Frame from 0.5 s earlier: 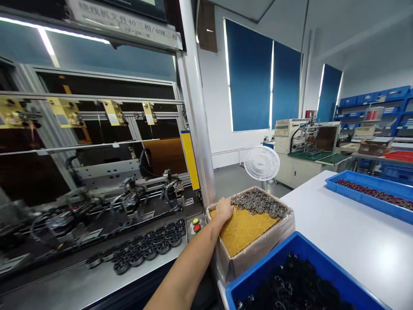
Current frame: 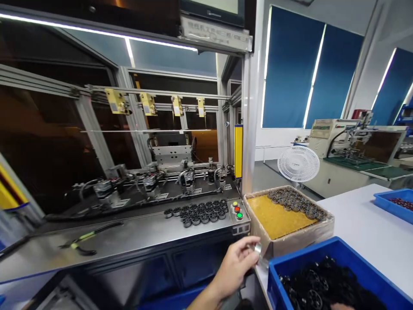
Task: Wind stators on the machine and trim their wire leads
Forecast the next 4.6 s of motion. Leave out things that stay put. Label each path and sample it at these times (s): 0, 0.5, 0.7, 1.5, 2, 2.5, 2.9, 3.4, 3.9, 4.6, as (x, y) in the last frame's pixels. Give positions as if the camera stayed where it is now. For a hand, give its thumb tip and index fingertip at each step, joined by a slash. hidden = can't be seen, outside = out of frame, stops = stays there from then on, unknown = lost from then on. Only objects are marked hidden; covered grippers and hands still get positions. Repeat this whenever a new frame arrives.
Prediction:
silver stator core: (257, 249) outside outside outside outside outside outside outside outside outside
left hand: (262, 251)/(260, 240) outside outside outside outside outside outside outside outside outside

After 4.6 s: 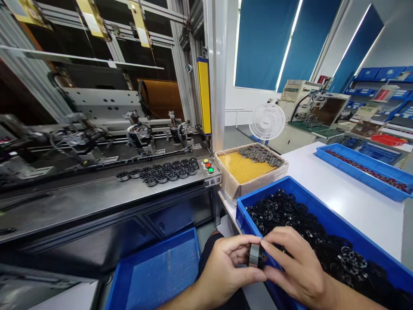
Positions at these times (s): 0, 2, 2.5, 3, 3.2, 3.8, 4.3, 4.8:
silver stator core: (254, 255) (110, 179) stops
silver stator core: hidden hidden hidden (227, 227) (242, 255) (251, 258) (245, 257) (245, 244)
black plastic end cap: hidden hidden hidden (268, 225) (252, 261) (259, 260) (254, 262) (246, 250)
left hand: (269, 285)/(261, 244) (269, 165)/(270, 158) (281, 165)/(277, 162) (239, 250)/(234, 219) (255, 287)/(250, 237) (262, 289)/(258, 241) (255, 282)/(254, 243) (248, 246)/(253, 234)

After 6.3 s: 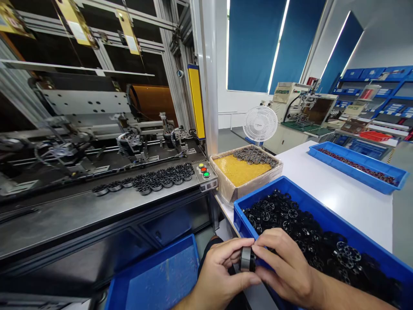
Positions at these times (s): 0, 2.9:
left hand: (263, 285)/(257, 244) (262, 166)/(259, 161)
right hand: (264, 264)/(254, 253) (292, 226)/(281, 223)

